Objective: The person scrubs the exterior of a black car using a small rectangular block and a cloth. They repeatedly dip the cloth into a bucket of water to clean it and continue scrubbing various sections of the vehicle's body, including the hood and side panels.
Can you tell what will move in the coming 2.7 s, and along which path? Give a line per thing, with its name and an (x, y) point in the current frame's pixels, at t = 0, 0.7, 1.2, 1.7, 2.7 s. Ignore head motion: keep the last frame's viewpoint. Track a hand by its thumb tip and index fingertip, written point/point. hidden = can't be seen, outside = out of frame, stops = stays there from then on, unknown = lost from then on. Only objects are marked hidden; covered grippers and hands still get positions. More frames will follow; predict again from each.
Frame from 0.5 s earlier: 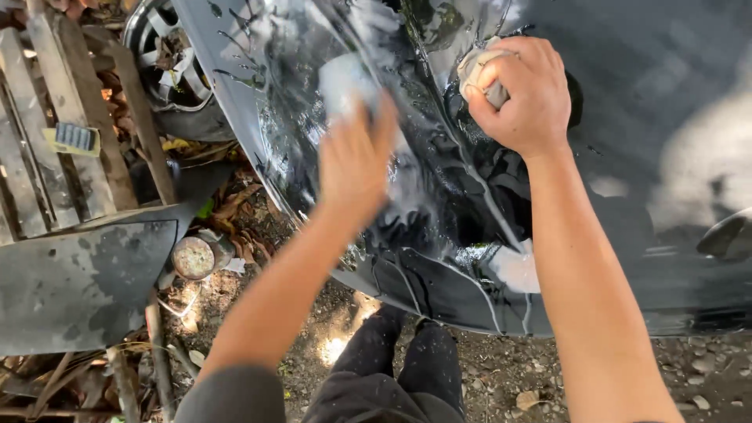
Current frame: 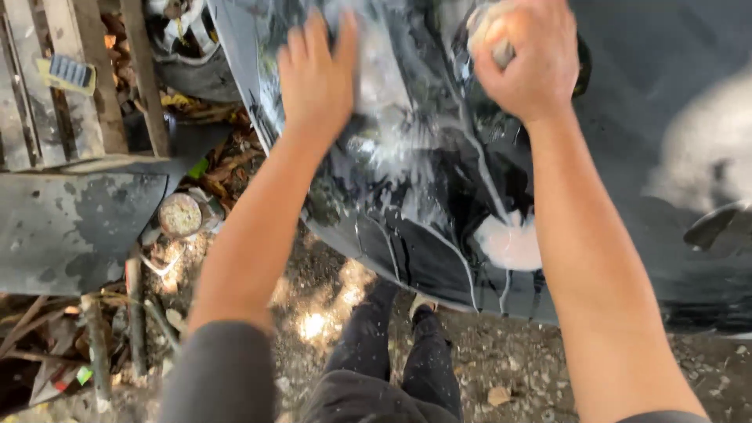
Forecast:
small pale blue rectangular block: (334, 16) (312, 56) (329, 39) (347, 23) hidden
left hand: (351, 85)/(366, 35) (325, 96)/(328, 54) (346, 45)/(348, 12) outside (356, 1)/outside

